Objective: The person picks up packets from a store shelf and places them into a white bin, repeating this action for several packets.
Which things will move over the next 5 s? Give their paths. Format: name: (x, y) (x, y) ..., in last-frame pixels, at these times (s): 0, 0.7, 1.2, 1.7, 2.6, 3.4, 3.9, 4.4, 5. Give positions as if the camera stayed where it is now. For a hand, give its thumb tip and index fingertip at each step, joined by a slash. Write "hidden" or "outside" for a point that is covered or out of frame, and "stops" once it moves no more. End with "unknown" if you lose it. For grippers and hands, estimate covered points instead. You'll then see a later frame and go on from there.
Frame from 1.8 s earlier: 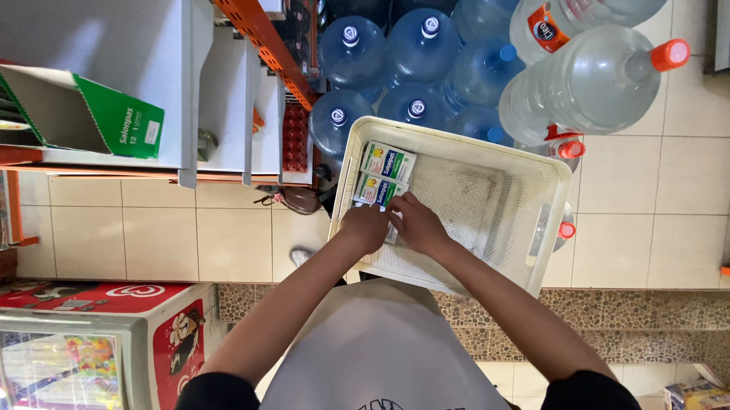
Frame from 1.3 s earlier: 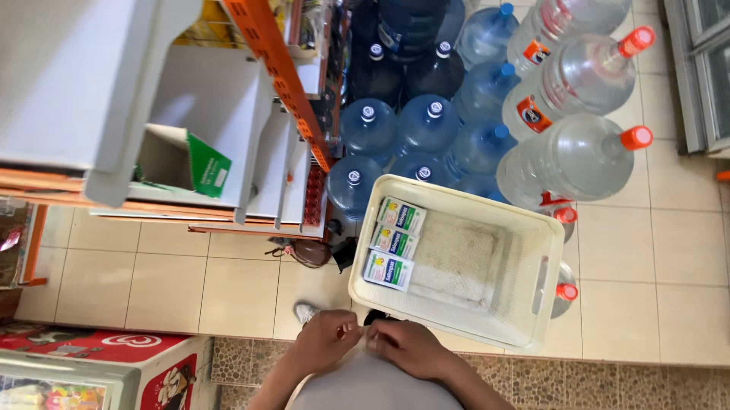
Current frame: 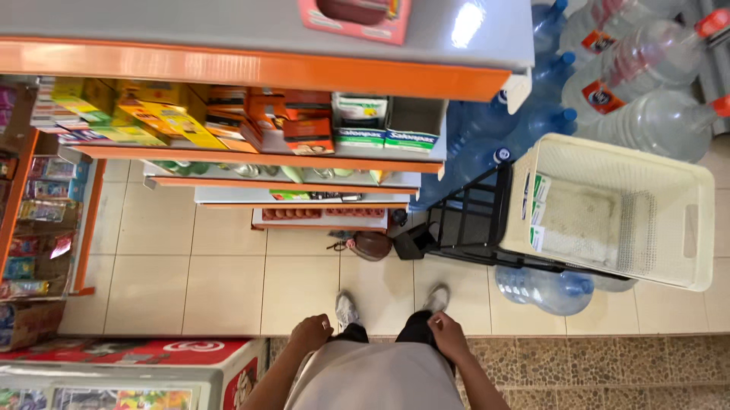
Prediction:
white and green Salonpas packet: hidden hidden (364, 114) (357, 118) (372, 263) (420, 329) (487, 308) (579, 238) (575, 187)
left hand: (331, 329)/(327, 330) (337, 157)/(332, 161) (342, 128)/(341, 97) (344, 141)/(329, 96) (338, 288)/(346, 301) (394, 350)/(391, 358) (461, 324)/(456, 334) (569, 235)/(564, 243) (579, 177)/(569, 174)
right hand: (428, 320)/(429, 324) (384, 145)/(387, 147) (381, 120)/(385, 114) (374, 119)/(373, 115) (402, 242)/(402, 243) (451, 316)/(452, 315) (519, 294)/(513, 296) (605, 217)/(600, 219) (587, 167)/(581, 175)

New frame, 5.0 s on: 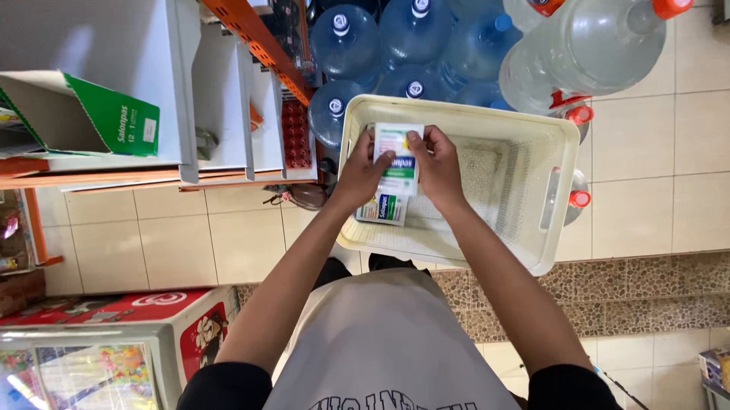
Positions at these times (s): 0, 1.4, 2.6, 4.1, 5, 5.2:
white and green Salonpas packet: (398, 158) (384, 175) (378, 176) stops
left hand: (392, 149)/(389, 142) (385, 210)/(385, 187) (279, 220)/(283, 213) (50, 263)/(57, 259) outside outside
right hand: (411, 131)/(410, 140) (396, 175)/(397, 165) (330, 206)/(334, 206) (124, 258)/(133, 256) (4, 151)/(13, 142) outside/(7, 144)

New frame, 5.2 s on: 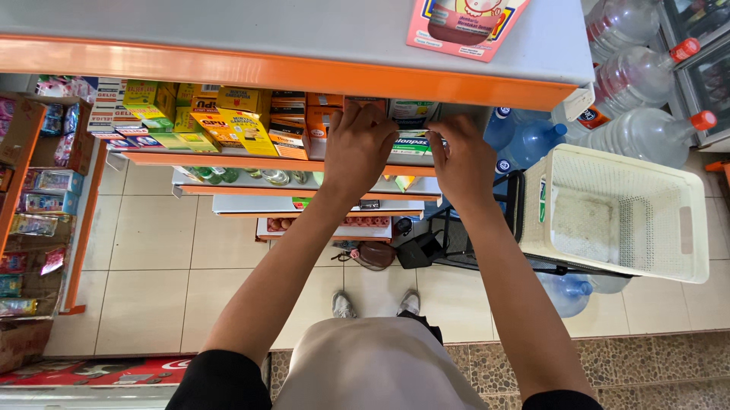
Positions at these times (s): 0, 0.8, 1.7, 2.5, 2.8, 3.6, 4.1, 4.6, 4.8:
white and green Salonpas packet: (413, 131) (428, 161) (411, 247) (439, 229) (479, 236) (601, 231) (619, 203) (594, 208) (580, 211)
left hand: (392, 132)/(393, 130) (414, 171)/(415, 156) (392, 264)/(388, 290) (427, 233)/(426, 252) (474, 241)/(474, 239) (621, 212)/(590, 197) (636, 189)/(610, 174) (610, 214)/(592, 209) (588, 210)/(573, 208)
right hand: (429, 132)/(428, 128) (463, 158)/(457, 149) (436, 223)/(432, 224) (462, 207)/(457, 209) (512, 221)/(505, 223) (597, 267)/(594, 271) (622, 234)/(614, 238) (597, 196)/(594, 196) (579, 192)/(573, 195)

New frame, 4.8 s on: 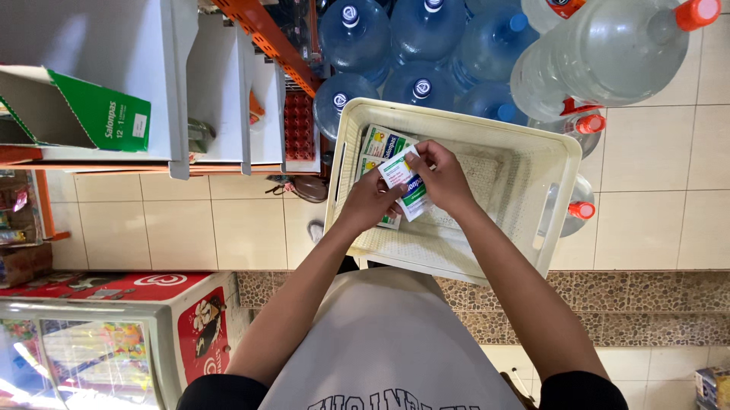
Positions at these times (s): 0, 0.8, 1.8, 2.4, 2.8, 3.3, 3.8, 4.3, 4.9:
white and green Salonpas packet: (406, 182) (392, 152) stops
left hand: (402, 186)/(400, 177) (400, 193)/(393, 169) (391, 197)/(386, 158) (380, 197)/(385, 164) (383, 219)/(385, 210) (392, 218)/(383, 202) (381, 216)/(385, 210) (282, 242)/(289, 241) (113, 266)/(123, 264)
right hand: (406, 156)/(407, 157) (402, 161)/(403, 151) (405, 169)/(416, 160) (392, 184)/(407, 195) (393, 205)/(399, 207) (400, 192)/(405, 197) (401, 210)/(402, 203) (342, 226)/(343, 226) (202, 246)/(210, 243)

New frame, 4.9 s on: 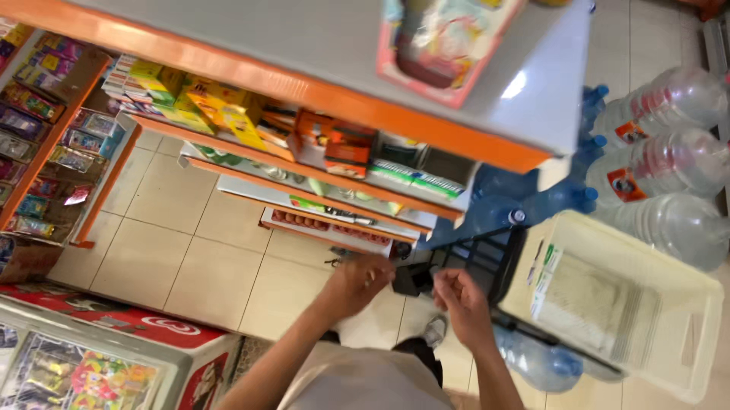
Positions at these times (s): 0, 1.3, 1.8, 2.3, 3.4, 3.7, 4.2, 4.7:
white and green Salonpas packet: hidden hidden hidden (401, 133) (399, 219) (410, 226) (462, 259) (586, 273)
left hand: (391, 274)/(393, 276) (383, 119)/(384, 120) (376, 115)/(375, 125) (375, 126)/(375, 128) (383, 241)/(384, 235) (386, 217)/(391, 221) (454, 232)/(454, 228) (568, 285)/(566, 269)
right hand: (441, 281)/(435, 282) (424, 136)/(429, 127) (423, 137)/(427, 137) (417, 148)/(415, 135) (434, 197)/(425, 201) (446, 239)/(444, 239) (466, 291)/(462, 290) (629, 257)/(622, 258)

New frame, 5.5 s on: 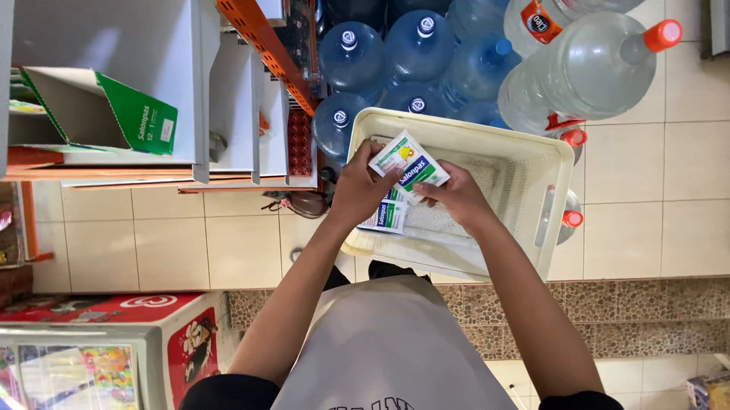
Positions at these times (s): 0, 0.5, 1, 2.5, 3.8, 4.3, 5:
white and green Salonpas packet: (408, 166) (399, 181) (386, 183) (386, 191) (386, 191) (386, 191) hidden
left hand: (399, 170)/(385, 156) (372, 215)/(385, 173) (377, 229)/(382, 195) (386, 236)/(373, 208) (271, 262)/(265, 269) (124, 273)/(122, 273) outside
right hand: (413, 188)/(419, 176) (410, 186)/(410, 169) (403, 185)/(410, 170) (400, 222)/(400, 219) (268, 282)/(288, 296) (144, 277)/(169, 286) (8, 140)/(7, 144)

